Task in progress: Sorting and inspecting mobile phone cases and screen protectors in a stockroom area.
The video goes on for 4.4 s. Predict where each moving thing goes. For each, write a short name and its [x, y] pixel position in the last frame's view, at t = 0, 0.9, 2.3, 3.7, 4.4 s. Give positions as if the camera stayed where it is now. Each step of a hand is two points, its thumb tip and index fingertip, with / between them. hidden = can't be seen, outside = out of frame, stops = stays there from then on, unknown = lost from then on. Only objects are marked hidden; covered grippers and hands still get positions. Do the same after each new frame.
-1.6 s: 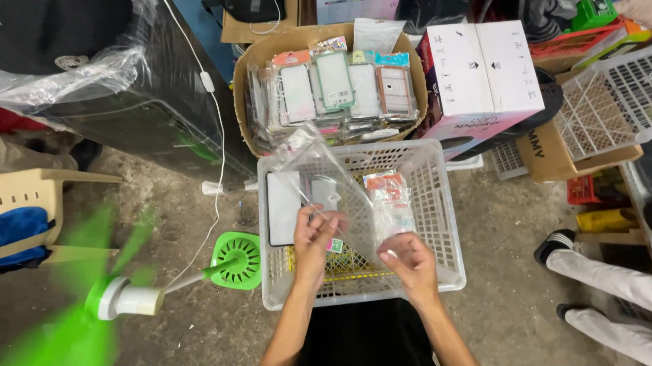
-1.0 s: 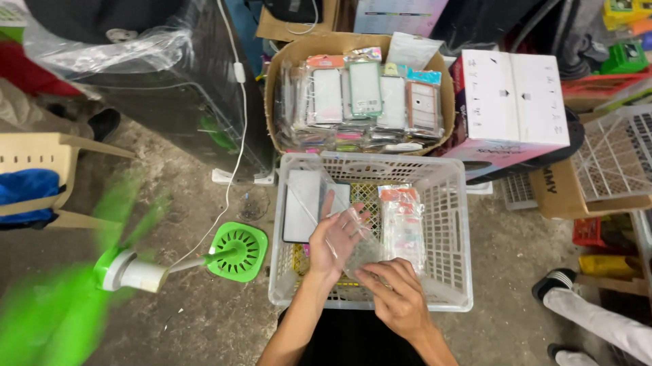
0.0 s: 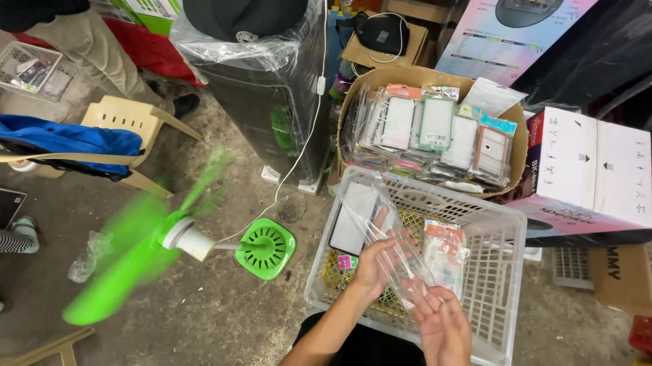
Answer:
clear plastic sleeve with plain header: [389, 244] [357, 252] [354, 260] [373, 175] [397, 209]
dark green-edged phone case: [381, 221] [381, 221] [376, 224] [408, 271] [408, 235]
left hand: [389, 238]/[386, 210] [372, 237]/[361, 203] [363, 253]/[357, 226] [373, 190]/[393, 172] [386, 199]/[415, 194]
right hand: [439, 302]/[428, 286] [416, 271]/[416, 267] [380, 232]/[393, 231] [428, 276]/[425, 264] [420, 288]/[447, 268]

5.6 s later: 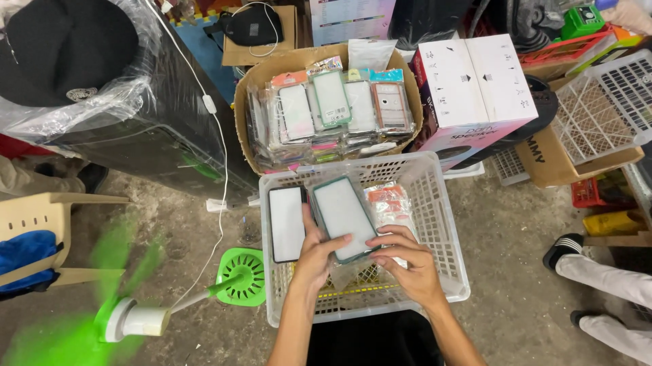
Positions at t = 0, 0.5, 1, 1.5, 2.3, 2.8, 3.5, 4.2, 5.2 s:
clear plastic sleeve with plain header: [341, 213] [369, 207] [375, 190] [349, 199] [385, 99] [393, 104] stops
dark green-edged phone case: [344, 219] [369, 212] [373, 198] [352, 208] [386, 102] [393, 105] stops
clear plastic sleeve with pink hang tab: [390, 209] [390, 209] [390, 209] [390, 209] [390, 209] [390, 209] [395, 226] [361, 214] [225, 239]
clear plastic sleeve with teal label: hidden hidden hidden hidden hidden hidden hidden [394, 239] [362, 243]
left hand: [350, 240]/[318, 200] [371, 250]/[368, 238] [356, 232]/[340, 204] [358, 236]/[351, 227] [347, 245]/[350, 237] [360, 255]/[363, 250] [379, 275]/[382, 267] [361, 246]/[365, 244] [255, 262]/[246, 231]
right hand: [375, 262]/[371, 255] [397, 241]/[397, 234] [391, 233]/[401, 229] [372, 248]/[372, 232] [403, 111]/[409, 115] [392, 123]/[394, 134] [391, 228]/[393, 225] [380, 214]/[373, 203] [349, 234]/[345, 226]

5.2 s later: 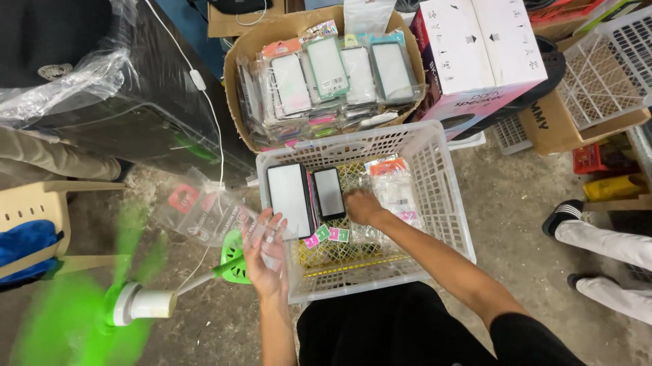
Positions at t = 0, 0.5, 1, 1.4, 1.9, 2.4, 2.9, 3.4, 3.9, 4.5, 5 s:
clear plastic sleeve with pink hang tab: [222, 220] [241, 231] [241, 227] [244, 225] [244, 228] [247, 233] [243, 194] [243, 171] [257, 175] [238, 193] [242, 181]
black-edged phone case: [328, 193] [328, 193] [328, 193] [328, 193] [328, 193] [326, 194] [346, 189] [354, 239] [354, 246] [349, 238] [344, 239]
clear plastic sleeve with teal label: [365, 216] [367, 217] [374, 221] [393, 210] [394, 209] [400, 193] stops
left hand: [256, 241]/[245, 210] [271, 251]/[263, 219] [271, 251]/[266, 218] [271, 250]/[267, 217] [272, 253]/[266, 219] [273, 261]/[266, 220] [256, 229]/[263, 191] [277, 209]/[270, 161] [264, 212]/[276, 165] [289, 232]/[264, 168] [278, 240]/[289, 169]
right hand: [352, 208]/[347, 200] [355, 231]/[342, 210] [372, 243]/[350, 219] [380, 226]/[374, 226] [375, 219]/[369, 213] [329, 199]/[337, 201] [363, 187]/[361, 184] [370, 229]/[367, 221] [368, 234]/[360, 230] [371, 226]/[365, 220] [364, 229]/[360, 223]

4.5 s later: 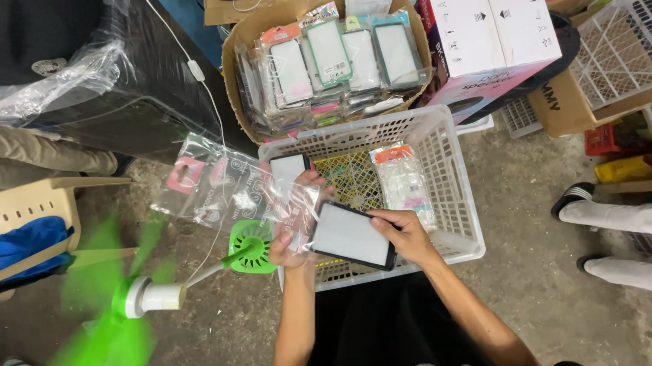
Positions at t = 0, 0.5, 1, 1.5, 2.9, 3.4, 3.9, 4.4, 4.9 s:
clear plastic sleeve with pink hang tab: [236, 193] [238, 180] [271, 180] [300, 173] [341, 173] [366, 164] [336, 57] [353, 63] [353, 63]
black-edged phone case: [352, 235] [348, 236] [331, 223] [321, 187] [350, 180] [370, 175] [338, 60] [353, 65] [353, 65]
left hand: [290, 231]/[264, 164] [279, 239]/[289, 165] [305, 225]/[315, 172] [344, 221]/[357, 192] [328, 212]/[352, 197] [369, 214]/[367, 202] [343, 78]/[335, 89] [376, 111]/[365, 105] [389, 254]/[377, 239]
right hand: [375, 221]/[368, 214] [368, 224]/[364, 218] [364, 240]/[362, 198] [360, 229]/[365, 201] [381, 204]/[385, 201] [387, 213]/[396, 215] [472, 188]/[464, 184] [407, 213]/[417, 204] [392, 206]/[395, 206]

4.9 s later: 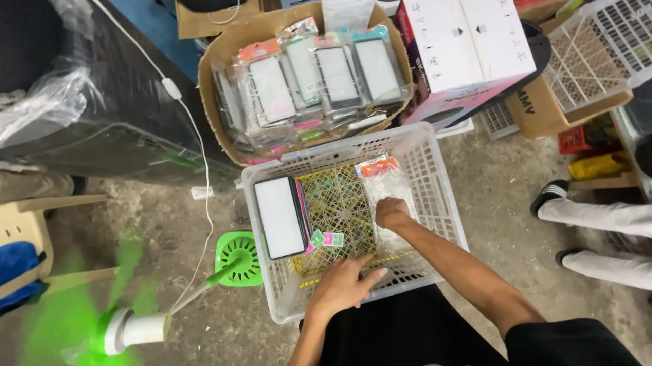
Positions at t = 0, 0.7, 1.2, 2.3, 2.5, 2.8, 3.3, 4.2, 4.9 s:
clear plastic sleeve with teal label: [389, 203] [346, 222] [296, 229] [224, 264] [224, 267] [224, 261] [216, 252] [188, 237] [239, 220]
black-edged phone case: [279, 217] [279, 217] [279, 217] [279, 217] [279, 217] [279, 217] [271, 217] [333, 269] [319, 252]
left hand: [384, 272]/[371, 255] [339, 243]/[344, 231] [311, 232]/[308, 224] [278, 279]/[249, 216] [284, 279]/[247, 217] [260, 264]/[236, 223] [253, 253]/[227, 232] [208, 252]/[203, 201] [266, 248]/[264, 186]
right hand: [383, 214]/[385, 213] [383, 211]/[370, 210] [352, 272]/[339, 242] [330, 257]/[328, 249] [319, 264]/[320, 246] [318, 254]/[312, 249] [287, 233]/[300, 224] [357, 248]/[346, 245] [348, 246]/[342, 241]

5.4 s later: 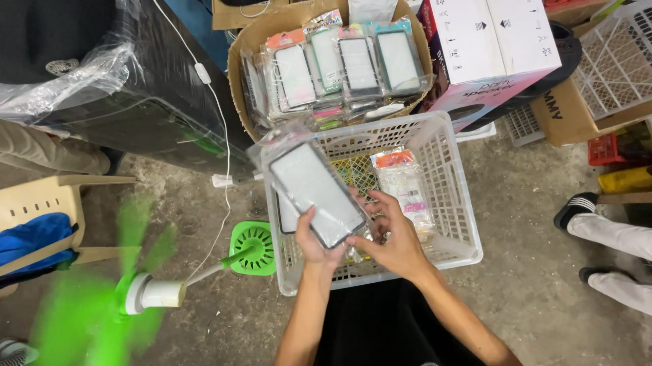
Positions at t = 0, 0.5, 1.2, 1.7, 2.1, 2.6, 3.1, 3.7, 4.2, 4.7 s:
clear plastic sleeve with teal label: [308, 186] [328, 188] [352, 181] [391, 94] [387, 58] [389, 51] stops
black-edged phone case: [317, 194] [332, 191] [355, 186] [391, 96] [387, 59] [389, 52] stops
clear plastic sleeve with magenta label: [402, 191] [402, 191] [402, 191] [402, 191] [402, 191] [397, 192] [396, 192] [351, 169] [321, 192] [268, 207]
left hand: [309, 207]/[344, 184] [344, 221]/[337, 194] [366, 229]/[359, 203] [328, 211]/[327, 198] [330, 231]/[331, 221] [335, 235]/[336, 225] [344, 240]/[347, 229] [351, 206]/[354, 200] [315, 204]/[332, 188] [274, 218]/[281, 183]
right hand: [350, 244]/[369, 193] [378, 246]/[374, 224] [382, 223]/[382, 199] [408, 127]/[417, 109] [406, 74]/[415, 65] [381, 193]/[403, 164] [409, 183]/[409, 181] [382, 209]/[377, 184] [358, 242]/[354, 234] [330, 263]/[329, 243]

